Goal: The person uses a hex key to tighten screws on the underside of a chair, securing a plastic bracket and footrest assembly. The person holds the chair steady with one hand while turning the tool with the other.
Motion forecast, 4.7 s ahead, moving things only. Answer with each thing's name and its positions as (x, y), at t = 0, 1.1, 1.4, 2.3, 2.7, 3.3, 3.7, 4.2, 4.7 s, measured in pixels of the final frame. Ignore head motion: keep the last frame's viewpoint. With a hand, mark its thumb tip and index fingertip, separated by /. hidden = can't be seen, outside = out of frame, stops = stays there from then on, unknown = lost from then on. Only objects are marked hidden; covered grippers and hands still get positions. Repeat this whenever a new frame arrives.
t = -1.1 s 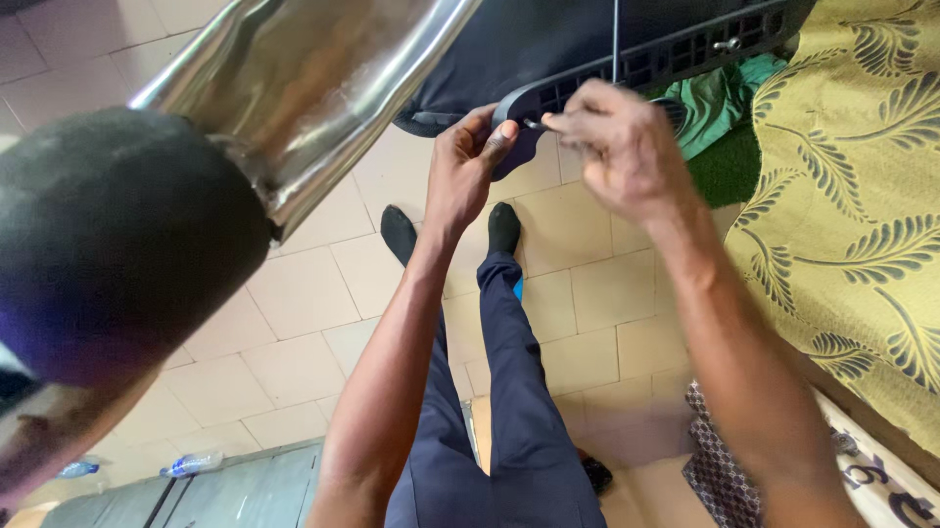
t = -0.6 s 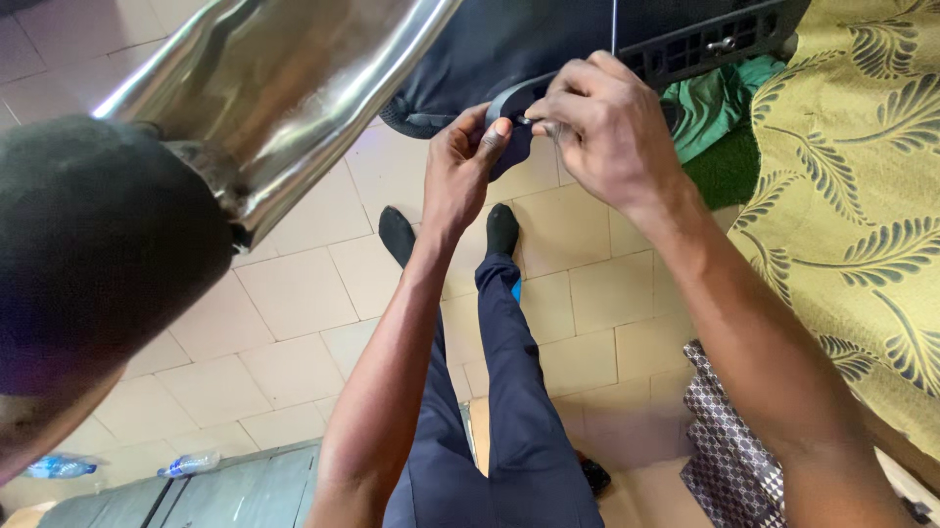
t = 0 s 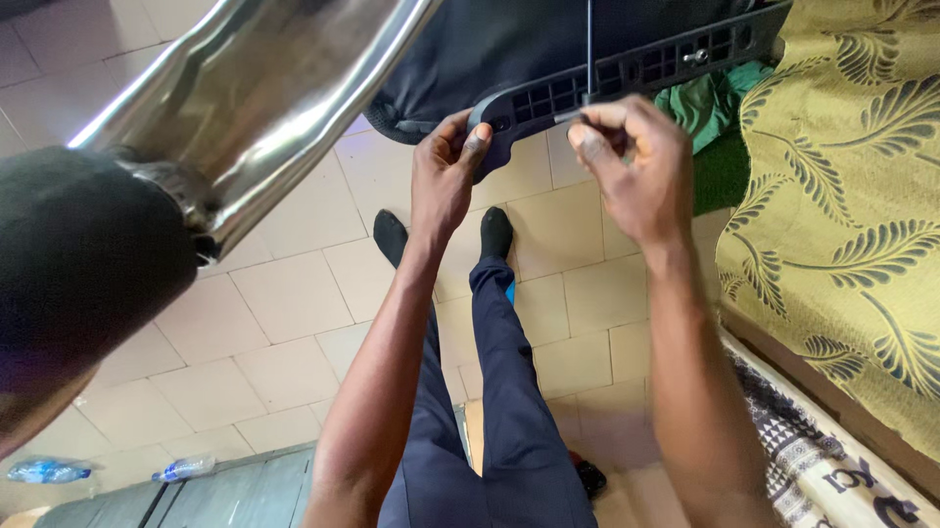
small metal hex key: (570, 116) hidden hidden hidden (674, 100) (687, 87) (687, 94) (783, 62) hidden
right hand: (573, 129)/(573, 121) outside (781, 3)/(777, 27) (777, 3)/(760, 20) (663, 106)/(643, 115) (665, 96)/(650, 98) (672, 98)/(653, 100) (768, 60)/(759, 54) (792, 12)/(783, 3)

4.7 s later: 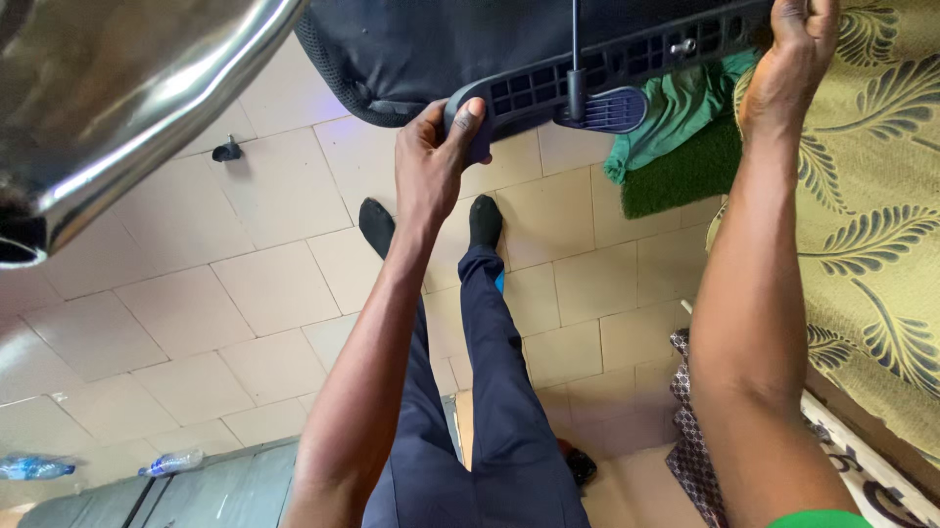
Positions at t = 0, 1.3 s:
black plastic chair bracket: (611, 63) (569, 117)
left hand: (478, 103)/(483, 107) (499, 116)/(473, 108)
right hand: outside (706, 64)/(688, 67)

